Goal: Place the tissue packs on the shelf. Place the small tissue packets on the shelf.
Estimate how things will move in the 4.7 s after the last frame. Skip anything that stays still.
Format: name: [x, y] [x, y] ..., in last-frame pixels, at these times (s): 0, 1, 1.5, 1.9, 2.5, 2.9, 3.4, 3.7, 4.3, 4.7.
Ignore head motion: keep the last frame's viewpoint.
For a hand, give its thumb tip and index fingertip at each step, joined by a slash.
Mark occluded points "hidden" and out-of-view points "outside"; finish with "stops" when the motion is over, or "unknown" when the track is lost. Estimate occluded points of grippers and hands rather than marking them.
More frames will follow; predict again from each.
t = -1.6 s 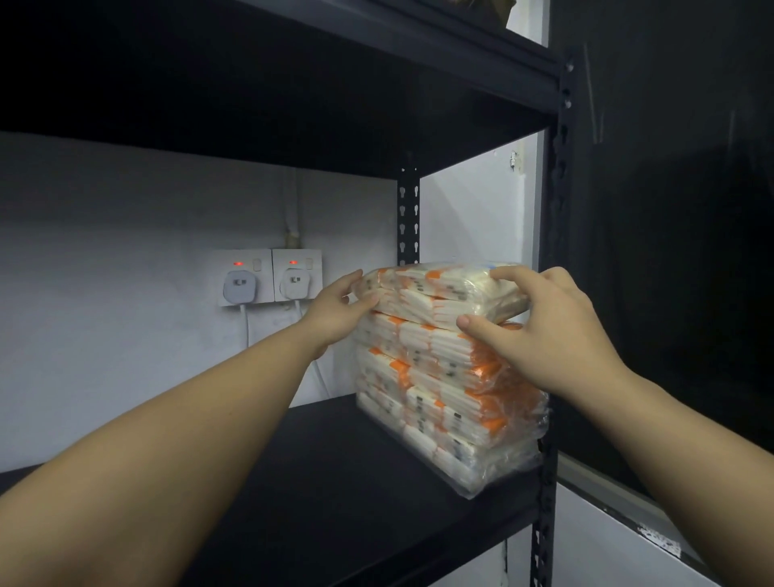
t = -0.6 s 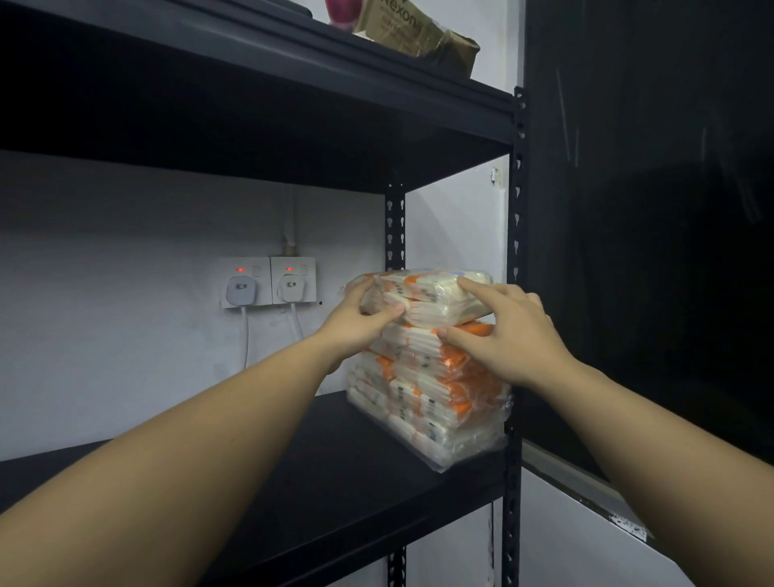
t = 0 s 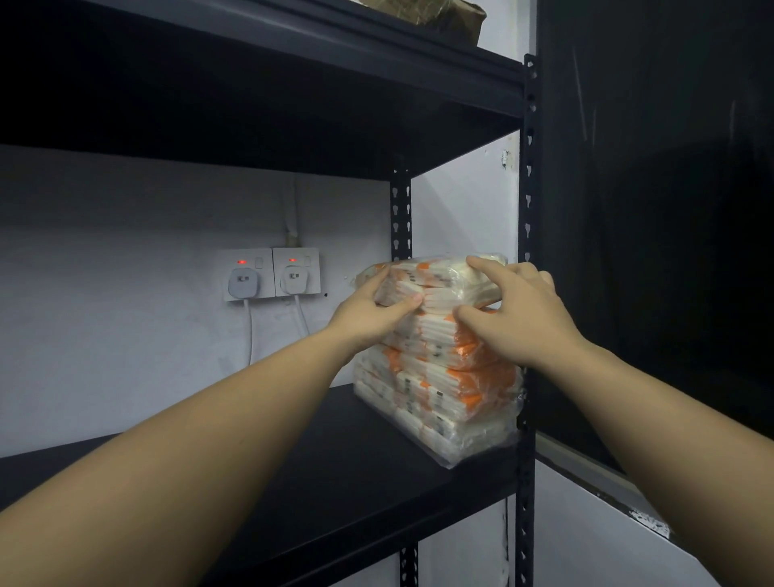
left hand: [423, 291]/[389, 260] [424, 318]/[391, 310] [422, 312]/[401, 304] [355, 394]/[320, 348] outside outside unknown
right hand: [457, 303]/[471, 254] [436, 289]/[455, 255] [433, 299]/[464, 249] [413, 401]/[439, 348] outside outside unknown

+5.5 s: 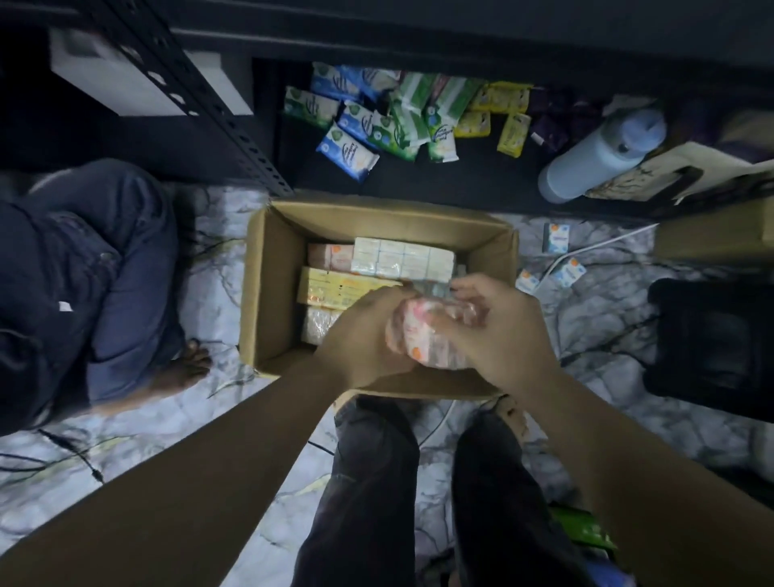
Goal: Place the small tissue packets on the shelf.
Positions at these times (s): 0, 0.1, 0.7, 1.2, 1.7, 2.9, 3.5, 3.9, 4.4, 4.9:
pink pocket tissue multipack: [433, 332] [408, 296] [329, 283] [318, 287] outside hidden hidden hidden hidden hidden
yellow pocket tissue multipack: [329, 327] [329, 327] [359, 337] [366, 335] outside hidden hidden hidden hidden hidden
left hand: [418, 364]/[420, 294] [394, 339]/[382, 281] [336, 310]/[310, 276] [323, 317]/[295, 276] unknown
right hand: [431, 311]/[445, 289] [450, 271]/[457, 264] [371, 349]/[390, 316] [379, 339]/[394, 305] unknown

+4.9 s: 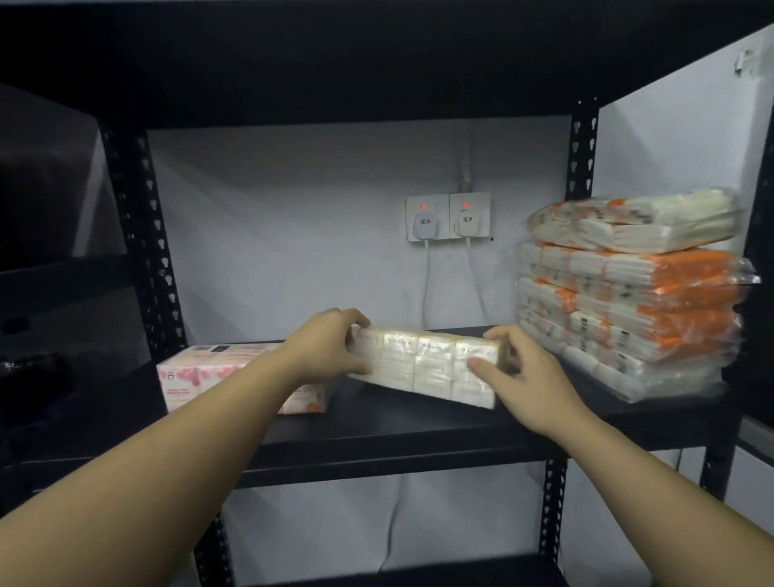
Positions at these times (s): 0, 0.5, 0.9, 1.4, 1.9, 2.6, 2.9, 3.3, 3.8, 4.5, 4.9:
pink pocket tissue multipack: [239, 379] [239, 379] [258, 381] [248, 382] [249, 343] [224, 354] [241, 385] [233, 385] [276, 368] [326, 333] [339, 326]
yellow pocket tissue multipack: [426, 364] [435, 366] [430, 365] [436, 361] [436, 361] [436, 361] [436, 361] [431, 360] [433, 359] [439, 328] [445, 321]
left hand: [366, 365]/[366, 325] [385, 361]/[383, 333] [308, 362]/[314, 338] [268, 379]/[266, 339] [248, 316]/[248, 309] [161, 321]/[159, 300] [178, 386]/[169, 373] [267, 392]/[274, 332] [323, 371]/[323, 331] [366, 334]/[362, 306] [379, 326]/[372, 301]
right hand: [471, 363]/[482, 342] [472, 339]/[486, 328] [423, 365]/[421, 334] [331, 365]/[339, 330] [259, 329]/[307, 265] [265, 396]/[275, 340] [276, 392]/[279, 348] [341, 369]/[357, 327] [395, 361]/[394, 328] [410, 330]/[409, 304] [420, 323]/[418, 299]

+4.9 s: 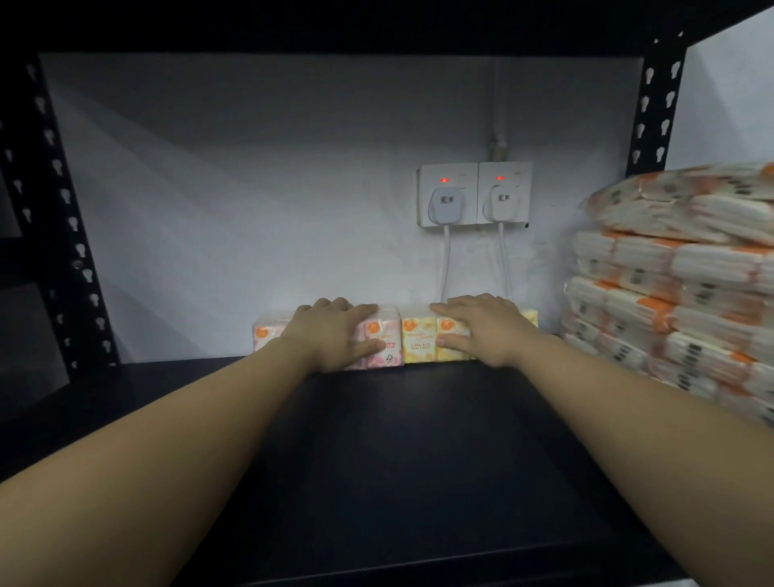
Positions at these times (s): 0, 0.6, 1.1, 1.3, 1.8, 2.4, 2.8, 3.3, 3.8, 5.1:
left hand: [381, 341]/[371, 305] [367, 362]/[349, 308] outside/[269, 493] outside outside outside outside outside outside unknown
right hand: [436, 336]/[432, 303] [421, 355]/[429, 305] outside/[344, 473] outside outside outside outside outside outside outside/[460, 515]

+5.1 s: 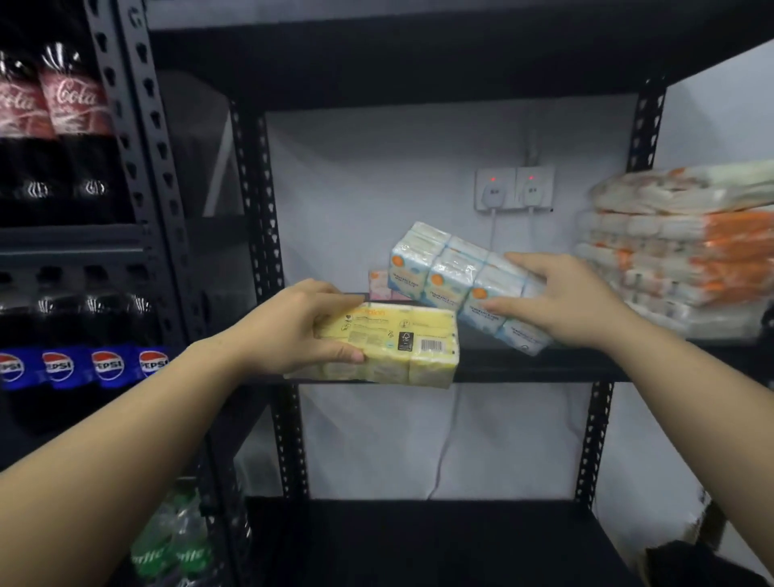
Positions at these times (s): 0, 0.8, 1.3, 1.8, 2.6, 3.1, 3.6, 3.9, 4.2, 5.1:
yellow pocket tissue multipack: [375, 344] [350, 312] [351, 310] [351, 310] [373, 303] [379, 302] [383, 303] [391, 296] [390, 299] [401, 301]
blue pocket tissue multipack: [472, 286] [485, 311] [506, 309] [537, 297] [520, 287] [519, 279] stops
left hand: [363, 356]/[371, 297] [351, 306]/[354, 284] [441, 301]/[440, 285] [449, 300]/[437, 283] [429, 303]/[417, 279] [417, 290]/[402, 274] [352, 303]/[345, 280] [355, 286]/[334, 285] [346, 319]/[335, 286] [368, 304]/[351, 272]
right hand: [485, 303]/[491, 281] [483, 311]/[500, 282] [518, 308]/[516, 282] [488, 309]/[499, 275] [483, 301]/[489, 270] [449, 287]/[456, 265] [427, 303]/[430, 276] [431, 317]/[435, 270] [430, 311]/[436, 269] [438, 304]/[452, 276]

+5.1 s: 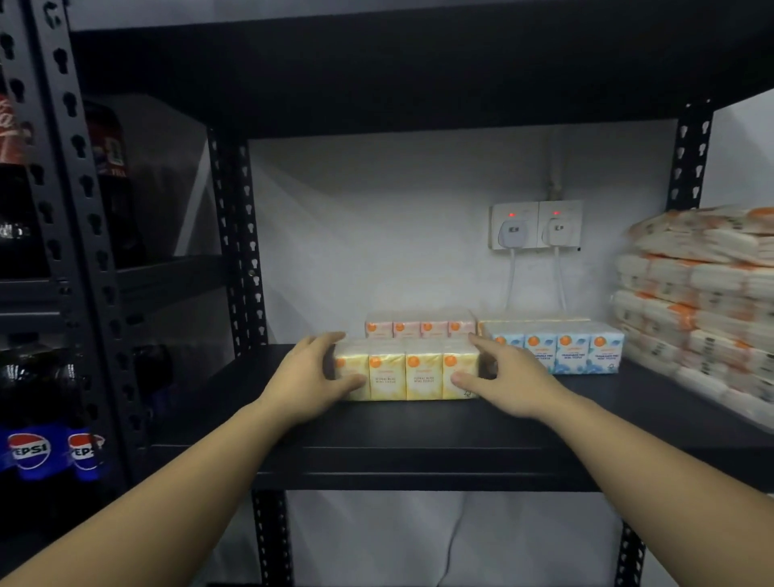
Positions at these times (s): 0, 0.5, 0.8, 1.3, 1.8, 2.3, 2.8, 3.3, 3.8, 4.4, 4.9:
yellow pocket tissue multipack: [405, 369] [421, 355] [424, 349] [426, 348] [424, 351] [424, 351] hidden hidden hidden hidden hidden
left hand: [363, 374]/[343, 330] [431, 361]/[430, 324] [432, 356]/[432, 321] [432, 356]/[431, 321] [439, 392]/[419, 352] outside/[366, 551] outside outside outside outside outside
right hand: [453, 374]/[467, 333] [514, 354]/[520, 320] [522, 347]/[518, 320] [520, 345]/[515, 321] [495, 388]/[498, 348] outside/[418, 552] outside outside outside outside outside

